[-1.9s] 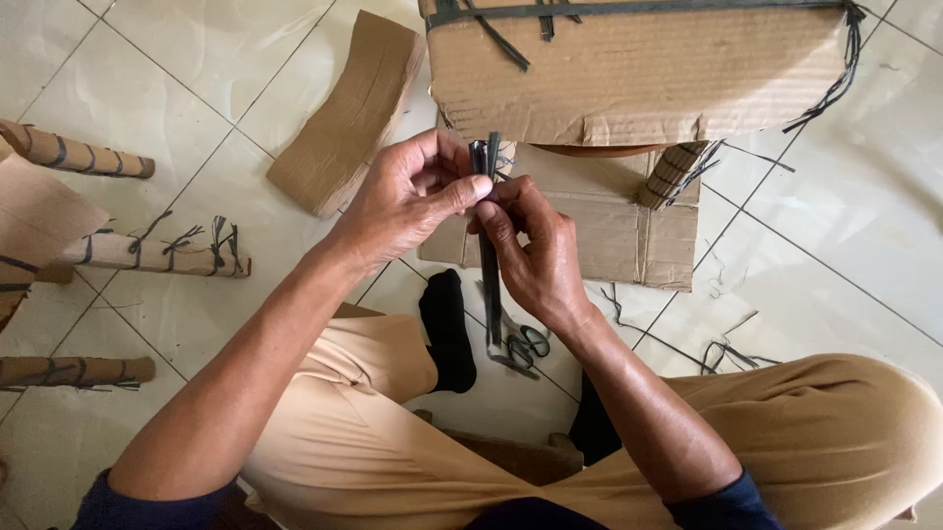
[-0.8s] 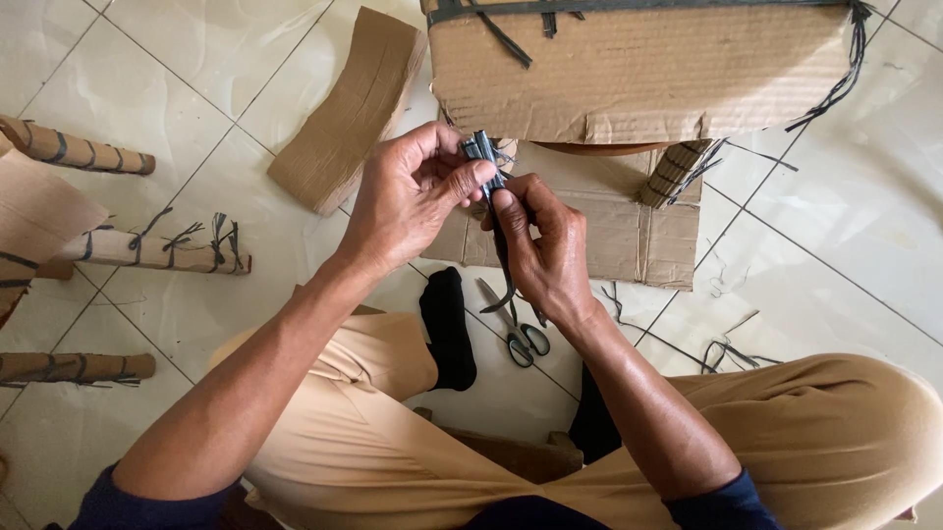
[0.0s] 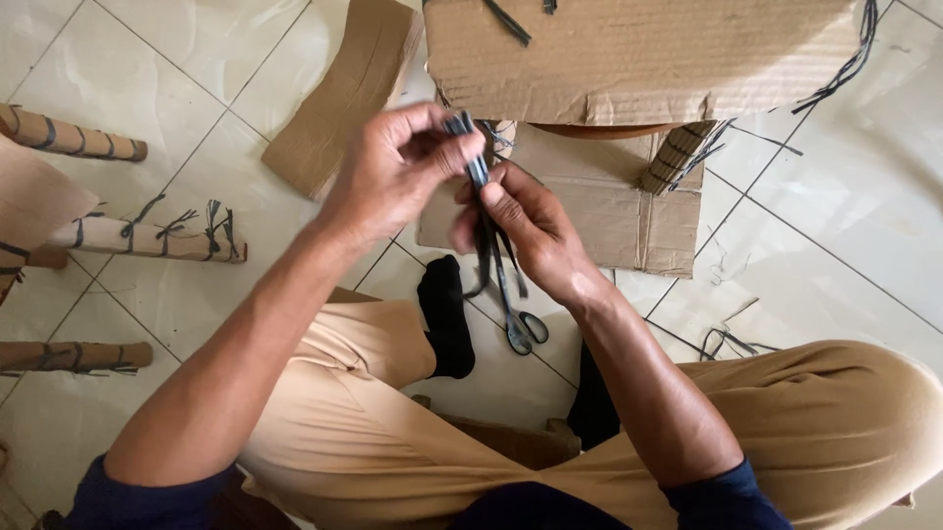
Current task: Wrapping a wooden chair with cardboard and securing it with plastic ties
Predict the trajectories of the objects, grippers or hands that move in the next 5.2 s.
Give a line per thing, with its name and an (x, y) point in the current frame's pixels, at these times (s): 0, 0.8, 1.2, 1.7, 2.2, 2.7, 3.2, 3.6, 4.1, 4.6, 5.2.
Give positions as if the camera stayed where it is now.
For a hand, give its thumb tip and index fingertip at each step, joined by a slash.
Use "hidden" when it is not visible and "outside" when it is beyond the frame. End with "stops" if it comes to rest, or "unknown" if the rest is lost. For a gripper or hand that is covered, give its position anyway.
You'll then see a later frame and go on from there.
dark plastic tie strip: (483, 206) (350, 132) (339, 133) (379, 166) (357, 174) (357, 182) (456, 208) (515, 125) (546, 122) (551, 125) (555, 124)
dark plastic tie strip: hidden hidden hidden hidden (453, 226) (484, 200) (458, 262) stops
thin dark plastic strip: hidden hidden hidden hidden (471, 205) (499, 286) stops
left hand: (488, 146)/(480, 141) (202, 35)/(202, 49) (183, 42)/(190, 49) (295, 118)/(300, 107) (327, 130)/(325, 125) (347, 162)/(347, 156) (435, 220)/(444, 175) (504, 163)/(501, 154) (540, 115)/(529, 105) (547, 125)/(539, 120) (548, 129)/(541, 122)
right hand: (487, 185)/(466, 209) (466, 196)/(465, 225) (465, 198)/(468, 223) (490, 225)/(486, 234) (519, 235)/(510, 244) (529, 233)/(519, 235) (489, 217)/(483, 209) (508, 136)/(517, 137) (553, 118)/(557, 125) (560, 119)/(565, 114) (563, 121)/(568, 123)

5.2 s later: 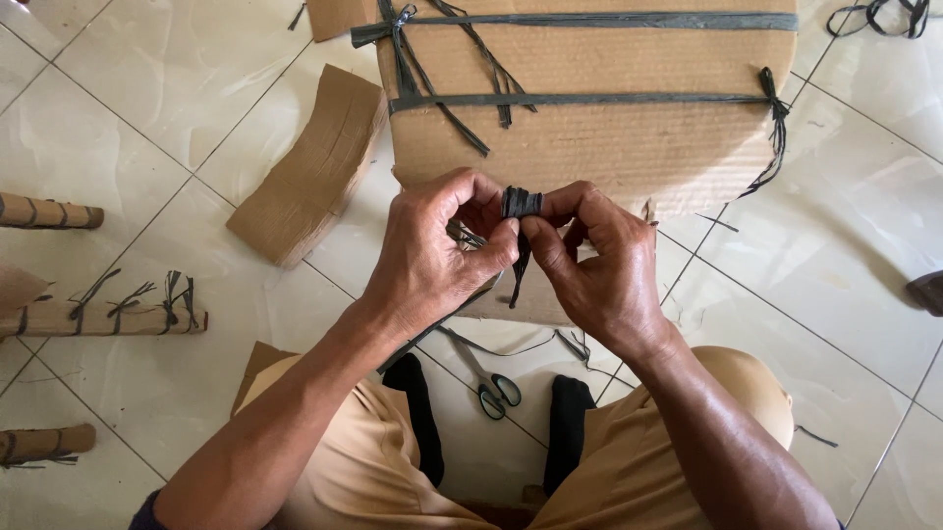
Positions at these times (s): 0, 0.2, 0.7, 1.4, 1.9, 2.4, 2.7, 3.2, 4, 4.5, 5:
dark plastic tie strip: (522, 221) (523, 221) (569, 174) (761, 244) (708, 225) (493, 264) (490, 278) (454, 100) outside outside (395, 1)
short dark plastic strip: hidden hidden (416, 137) (355, 232) (436, 292) (401, 283) stops
left hand: (515, 228)/(508, 222) (516, 226)/(509, 220) (365, 126)/(362, 125) (254, 209)/(252, 208) (387, 235)/(387, 194) (487, 265)/(475, 223) (486, 263)/(478, 253) (378, 144)/(374, 142) outside outside outside
right hand: (529, 216)/(534, 217) (533, 220)/(538, 220) (696, 145)/(691, 154) outside (729, 147)/(716, 157) (508, 268)/(507, 256) (499, 290)/(502, 272) (588, 209)/(580, 216) outside outside outside

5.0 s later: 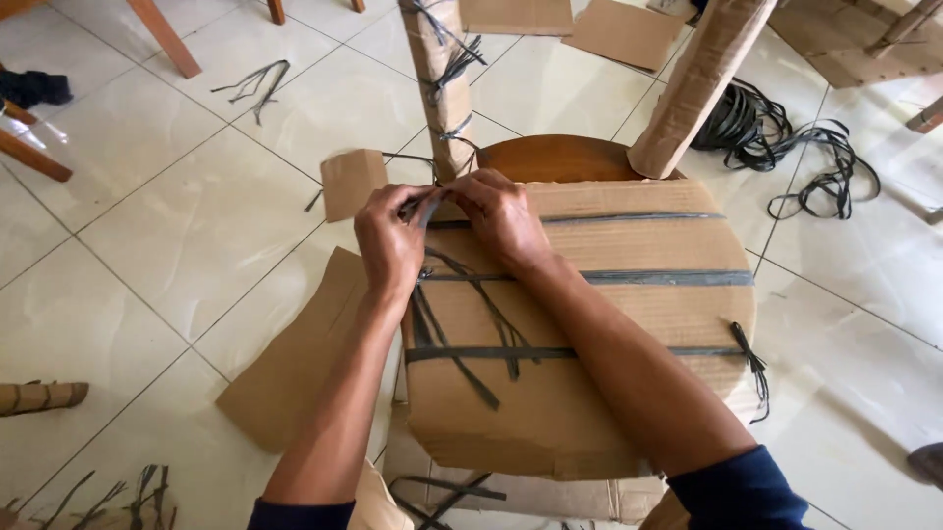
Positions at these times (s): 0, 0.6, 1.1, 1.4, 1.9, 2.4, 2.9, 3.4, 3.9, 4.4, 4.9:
dark plastic tie strip: (427, 203) (445, 208) (453, 193) (458, 192) (468, 185) (470, 188) (461, 188) (458, 167) (464, 164) (456, 171) (455, 164)
left hand: (441, 197)/(436, 193) (464, 213)/(458, 210) (437, 185)/(457, 171) (452, 180)/(449, 190) (461, 167)/(460, 202) (461, 163)/(456, 187) (460, 183)/(458, 189) (411, 157)/(416, 158) stops
right hand: (453, 195)/(446, 193) (448, 201)/(434, 177) (458, 198)/(443, 193) (454, 179)/(459, 182) (465, 186)/(471, 183) (473, 182)/(479, 181) (460, 192)/(467, 194) (503, 163)/(502, 177) (504, 158)/(497, 165) (495, 154)/(483, 168) (470, 153)/(473, 158)

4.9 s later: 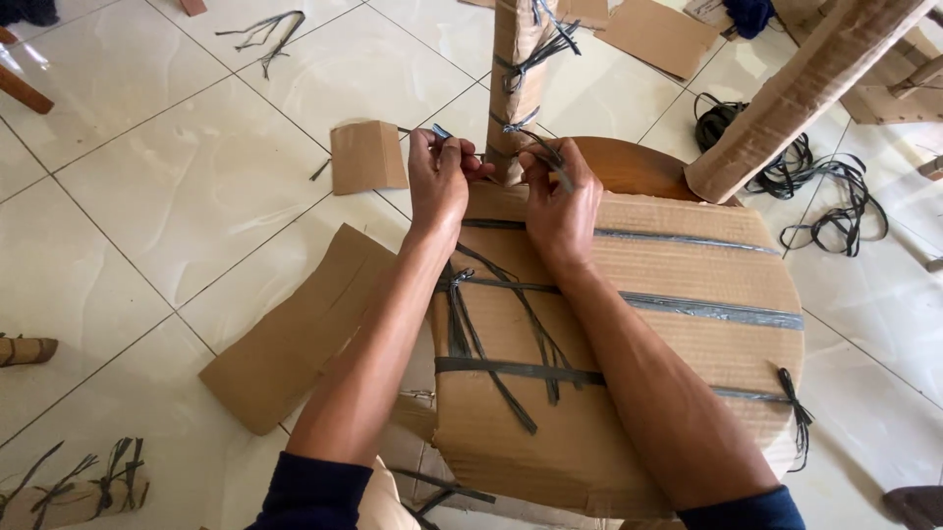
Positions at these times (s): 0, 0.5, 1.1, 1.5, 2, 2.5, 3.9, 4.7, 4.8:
dark plastic tie strip: (502, 156) (503, 160) (513, 172) (505, 163) stops
left hand: (450, 139)/(452, 140) (469, 160)/(469, 160) (505, 185)/(513, 176) (501, 167)/(504, 143) (502, 172)/(508, 155) (500, 175)/(500, 160) (511, 169)/(506, 163) (495, 179)/(491, 175) (480, 169)/(478, 166)
right hand: (525, 147)/(527, 153) (510, 156)/(514, 161) (509, 169)/(501, 154) (516, 161)/(504, 157) (519, 153)/(521, 149) (521, 156)/(528, 154) (518, 163)/(512, 166) (528, 149)/(531, 152) (542, 148)/(541, 155)

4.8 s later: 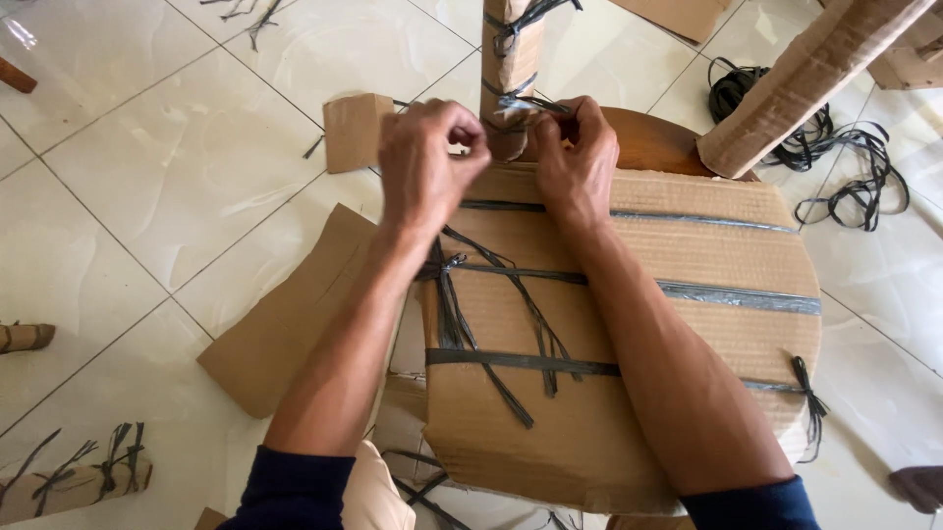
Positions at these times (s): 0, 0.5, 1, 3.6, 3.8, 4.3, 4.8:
dark plastic tie strip: (430, 484) (430, 484) (430, 484) (887, 127) (912, 97) outside outside
left hand: (479, 139)/(476, 135) (419, 193)/(405, 157) (325, 244)/(311, 259) (841, 40)/outside (834, 37)/outside outside outside
right hand: (545, 114)/(544, 122) (594, 97)/(617, 70) (442, 524)/(428, 493) outside outside outside (912, 44)/(924, 25)

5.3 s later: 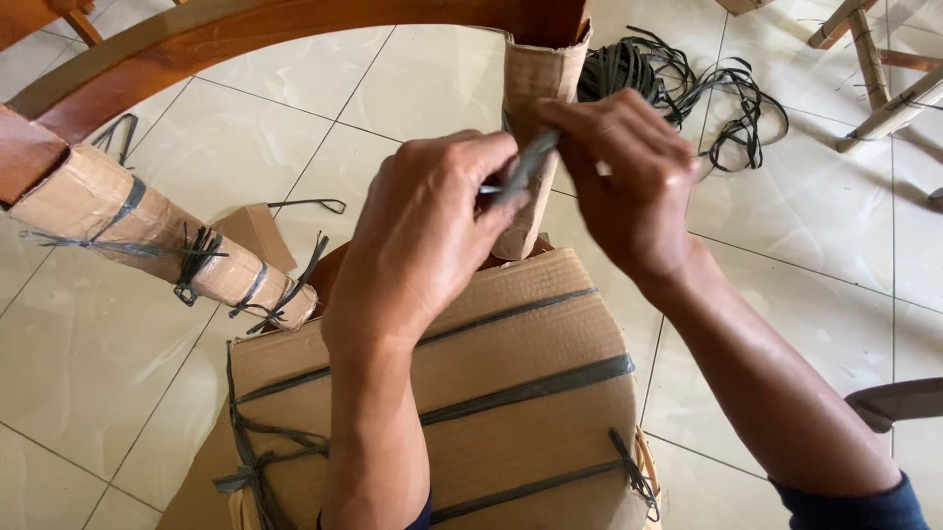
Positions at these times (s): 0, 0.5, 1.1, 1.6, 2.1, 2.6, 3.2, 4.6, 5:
dark plastic tie strip: (528, 162) (506, 149) (548, 142) (552, 112) (533, 122) (526, 118) (525, 102) (489, 89) (534, 102)
left hand: (520, 190)/(514, 185) (492, 65)/(496, 64) (537, 115)/(523, 160) (499, 116)/(513, 138) (433, 92)/(438, 113) (429, 88)/(429, 119) (430, 79)/(432, 97) (571, 150)/(582, 124) (527, 117)/(526, 81)
right hand: (548, 122)/(540, 108) (528, 146)/(510, 155) (536, 122)/(549, 140) (630, 122)/(598, 117) (640, 82)/(613, 97) (573, 136)/(563, 132) (603, 114)/(569, 99) (548, 138)/(544, 122) (539, 109)/(535, 97)

